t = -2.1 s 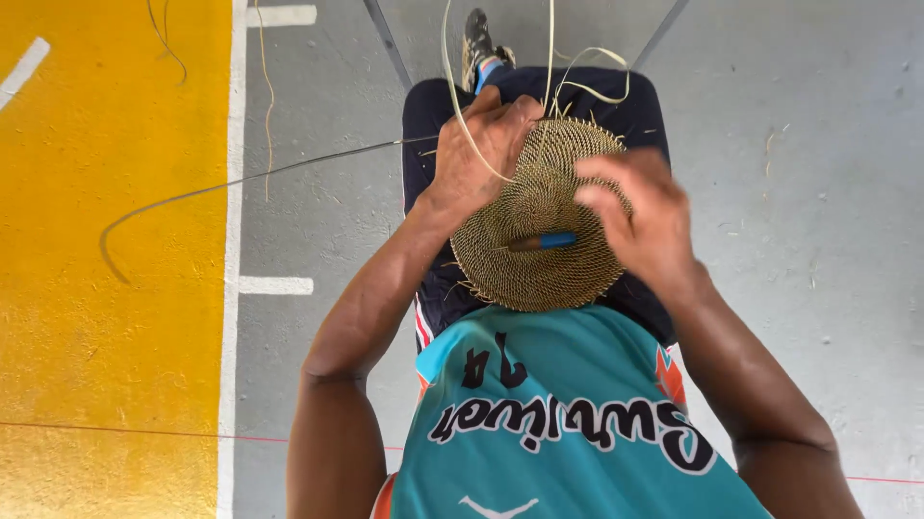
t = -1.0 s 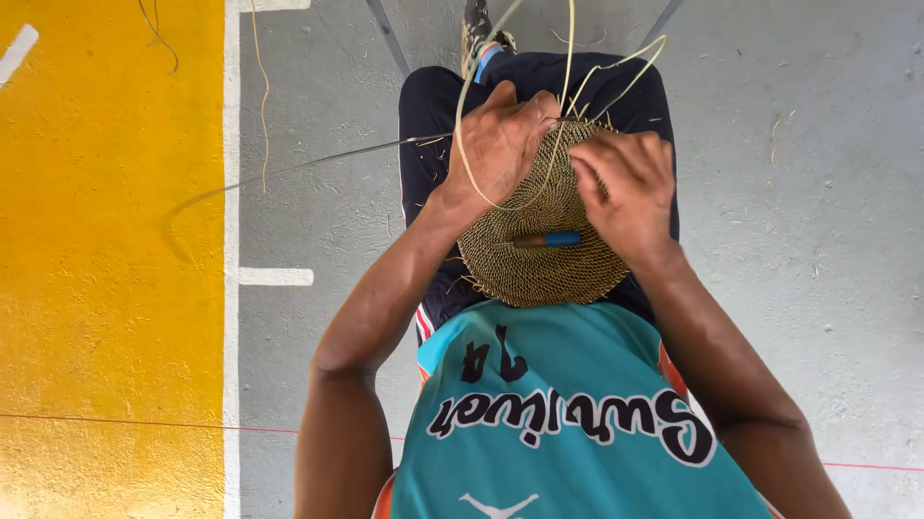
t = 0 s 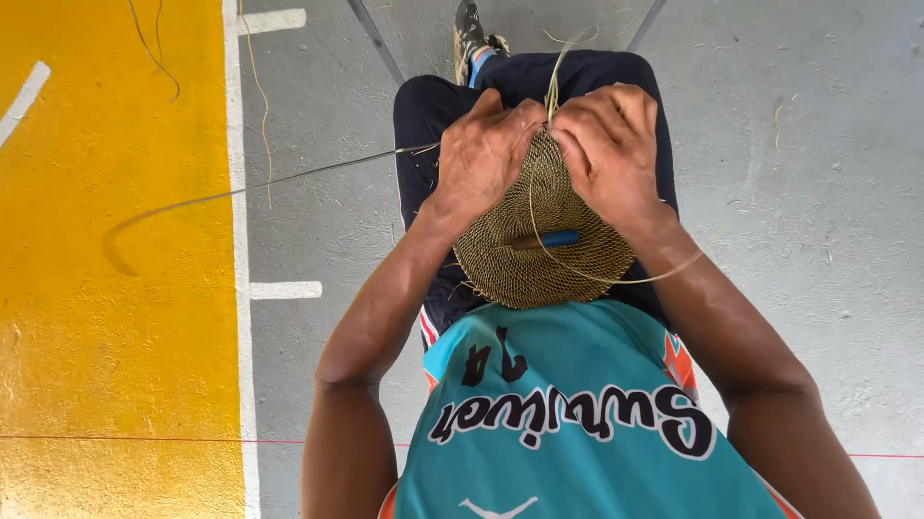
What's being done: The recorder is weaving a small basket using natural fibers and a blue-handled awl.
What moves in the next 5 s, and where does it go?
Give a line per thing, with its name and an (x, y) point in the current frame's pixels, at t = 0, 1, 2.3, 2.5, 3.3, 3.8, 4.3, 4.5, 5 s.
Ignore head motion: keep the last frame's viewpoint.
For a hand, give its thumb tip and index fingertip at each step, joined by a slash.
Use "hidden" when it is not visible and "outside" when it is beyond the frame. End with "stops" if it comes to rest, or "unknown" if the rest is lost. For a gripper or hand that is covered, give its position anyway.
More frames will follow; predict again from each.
pale weaving fiber strand: (556, 259) (559, 196) (696, 292) (698, 308) (681, 294) (697, 125) (595, 44) (583, 41) (536, 156)
long dark fiber strand: (253, 187) (240, 192) (260, 170) (230, 153) (269, 196) (229, 198) (217, 201) (219, 173) (227, 182)
left hand: (538, 122)/(536, 119) (535, 129)/(550, 105) (547, 140)/(539, 105) (533, 157)/(502, 134) (541, 126)/(533, 116) (537, 136)/(543, 115) (533, 115)/(552, 88) (530, 113)/(542, 82) (532, 119)/(532, 107)
right hand: (548, 138)/(556, 125) (549, 146)/(547, 137) (570, 127)/(587, 117) (571, 137)/(584, 132) (556, 145)/(570, 123) (573, 104)/(577, 106) (560, 129)/(561, 117) (542, 117)/(548, 110) (487, 302)/(491, 295)

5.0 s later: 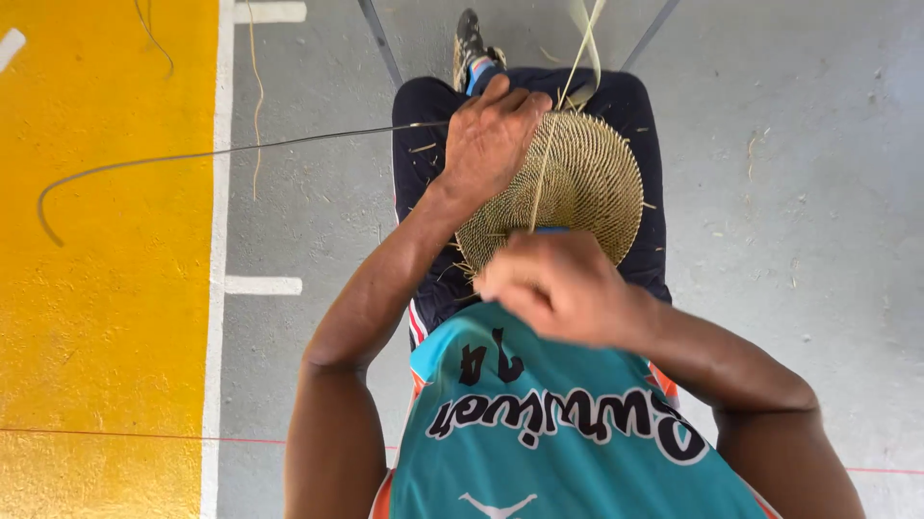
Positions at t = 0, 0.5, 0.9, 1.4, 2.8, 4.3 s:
pale weaving fiber strand: (549, 144) (494, 162) (579, 235) (607, 145) (575, 82) (568, 74)
long dark fiber strand: (224, 151) (270, 170) (267, 184) (282, 187) (270, 174) (261, 178)
left hand: (538, 114)/(540, 102) (549, 133)/(557, 110) (538, 133)/(544, 112) (545, 131)/(549, 108) (544, 122)/(541, 113) (538, 119)/(535, 116)
right hand: (490, 287)/(495, 280) (573, 97)/(572, 93) (621, 136)/(612, 138) (572, 111)/(572, 115) (567, 151)/(576, 146) (583, 137)/(590, 139)

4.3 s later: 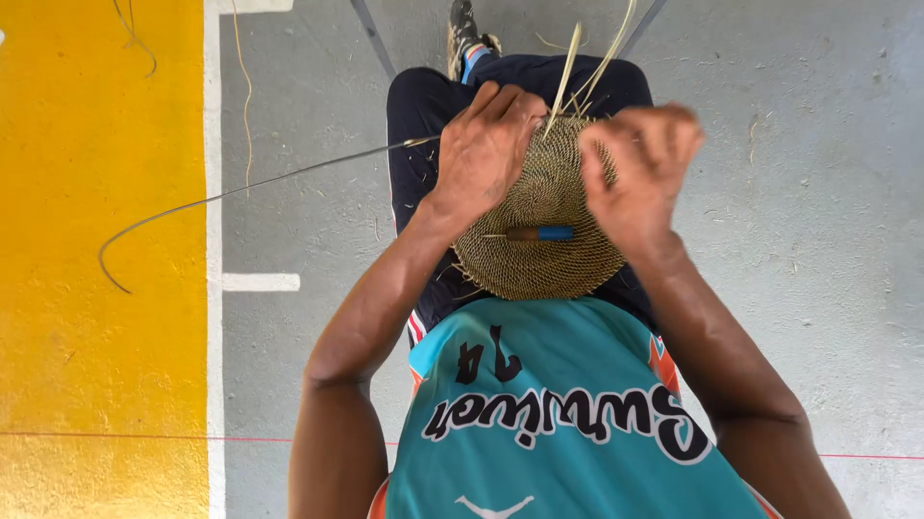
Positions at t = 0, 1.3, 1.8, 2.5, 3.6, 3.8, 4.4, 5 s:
pale weaving fiber strand: (566, 72) (554, 47) (549, 112) (613, 66) (551, 135) (579, 54) (548, 62) outside
long dark fiber strand: (253, 186) (241, 176) (228, 164) (215, 181) (218, 171) (234, 179) (208, 194) (201, 189)
left hand: (536, 119)/(532, 116) (531, 117)/(530, 113) (534, 111)/(525, 114) (544, 142)/(553, 119) (539, 126)/(558, 95) (545, 131)/(557, 97) (530, 129)/(555, 99) (541, 130)/(553, 96)
right hand: (582, 136)/(589, 139) (545, 129)/(556, 122) (534, 207)/(545, 209) (577, 133)/(581, 130) (536, 217)/(544, 197) (540, 159)/(546, 138) (612, 109)/(614, 92) (535, 151)/(539, 138)

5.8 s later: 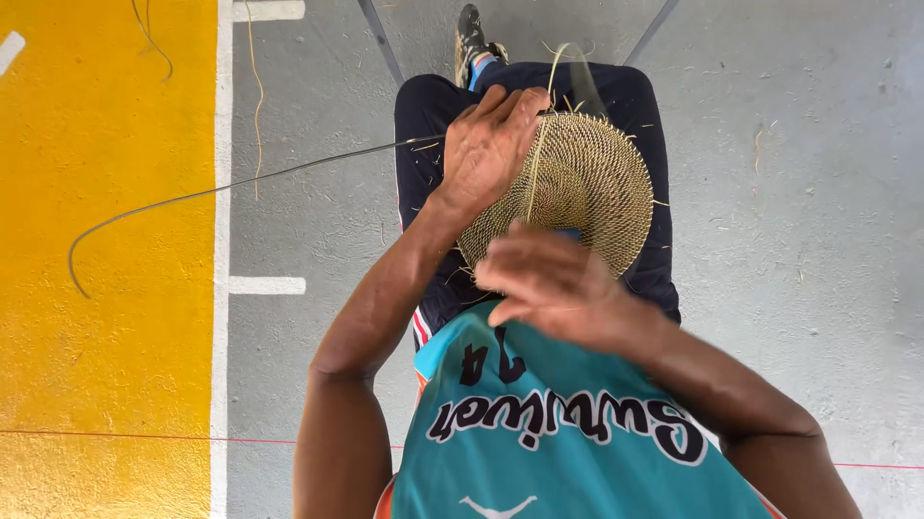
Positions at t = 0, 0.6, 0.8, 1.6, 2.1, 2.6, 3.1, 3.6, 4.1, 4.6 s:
pale weaving fiber strand: (570, 50) (730, 184) (673, 140) (675, 139) (646, 132) (592, 157) (595, 231) (604, 156) (774, 85) (495, 92)
long dark fiber strand: (231, 186) (221, 184) (229, 179) (225, 178) (228, 185) (248, 186) (239, 181) (252, 179) (239, 93) (231, 126)
left hand: (537, 117)/(540, 98) (543, 118)/(544, 105) (545, 118)/(544, 106) (550, 121)/(554, 104) (548, 126)/(549, 114) (545, 124)/(544, 119) (550, 129)/(541, 124) (537, 128)/(544, 114) (548, 121)/(567, 99) (539, 127)/(561, 97)
right hand: (494, 318)/(490, 272) (564, 110)/(574, 108) (575, 111)/(576, 110) (587, 115)/(598, 107) (605, 85)/(617, 86) (569, 156)/(575, 144) (556, 172)/(558, 171) (575, 78)/(573, 77) (587, 50)/(595, 47) (539, 169)/(540, 160)

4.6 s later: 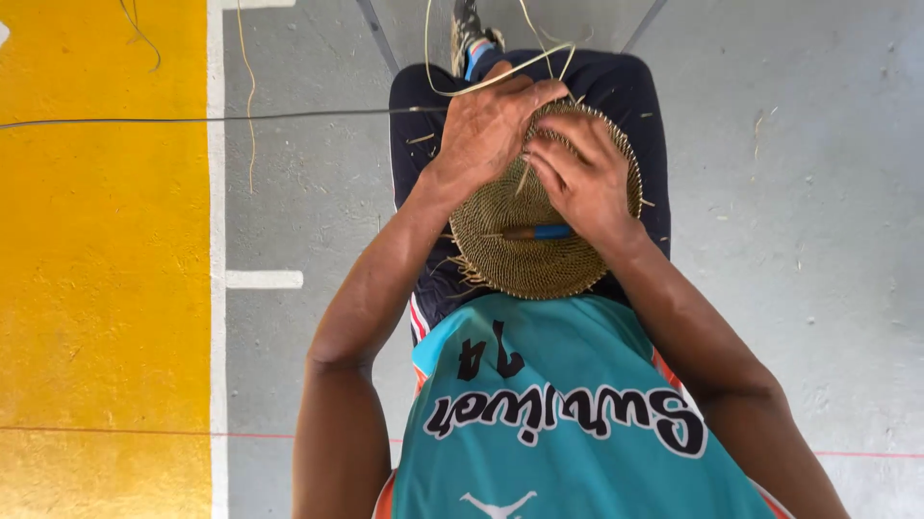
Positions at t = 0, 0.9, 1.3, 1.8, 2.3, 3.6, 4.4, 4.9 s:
round woven basket: (546, 200) (540, 206) (543, 208) (543, 208) (547, 215) (542, 234) (549, 234) (540, 231)
pale weaving fiber strand: (491, 79) (598, 100) (669, 66) (655, 81) (642, 82) (624, 164) (627, 154) (655, 153)
long dark fiber strand: (224, 118) (209, 144) (219, 136) (225, 134) (233, 133) (250, 140) (249, 171) (256, 181)
left hand: (537, 115)/(558, 84) (523, 112)/(560, 88) (527, 108)/(549, 75) (533, 109)/(552, 79) (537, 114)/(545, 98) (546, 159)/(540, 138) (555, 161)/(523, 143) (541, 156)/(534, 150)
right hand: (537, 157)/(537, 148) (539, 6)/(540, 2) (568, 54)/(567, 51) (566, 68)/(566, 59) (555, 105)/(553, 79) (568, 167)/(576, 158) (578, 163)/(590, 159) (562, 170)/(580, 147)

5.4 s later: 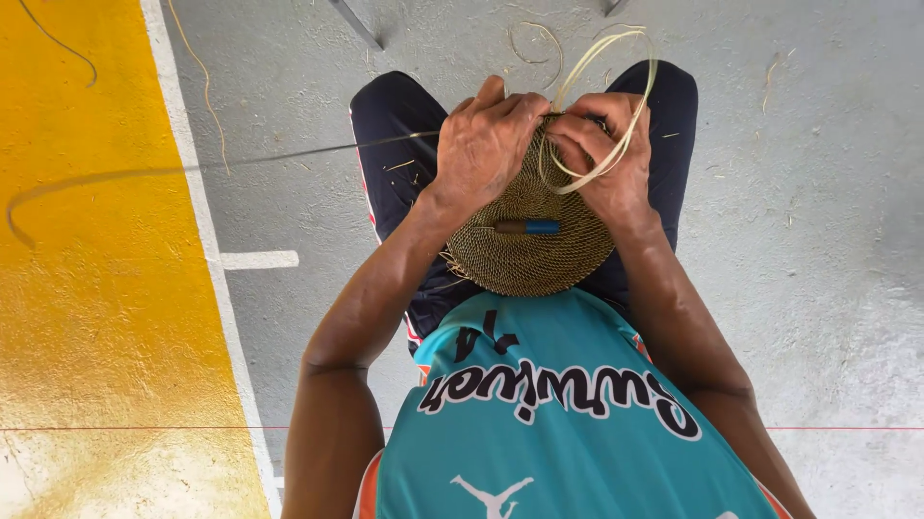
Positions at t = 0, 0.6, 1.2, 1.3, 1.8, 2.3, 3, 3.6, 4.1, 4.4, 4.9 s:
pale weaving fiber strand: (635, 115) (625, 101) (621, 96) (620, 90) (556, 85) (524, 71) (460, 94) (457, 84) (549, 70) (616, 73) (533, 212)
long dark fiber strand: (209, 166) (225, 151) (221, 165) (227, 169) (231, 175) (229, 171) (226, 136) (228, 129) (214, 143) (218, 135) (208, 139)
left hand: (536, 116)/(533, 110) (545, 120)/(550, 113) (540, 116)/(567, 94) (541, 117)/(571, 91) (542, 126)/(559, 88) (547, 131)/(577, 96) (552, 122)/(549, 112) (547, 125)/(569, 105) (538, 125)/(560, 101) (540, 122)/(567, 93) (535, 122)/(549, 106)
right hand: (546, 135)/(556, 126) (606, 72)/(621, 92) (626, 100)/(632, 88) (579, 152)/(583, 139) (545, 217)/(551, 200) (584, 80)/(584, 91) (574, 114)/(585, 112) (576, 131)/(581, 120) (551, 148)/(553, 143) (556, 150)/(563, 150) (514, 281)/(518, 285)

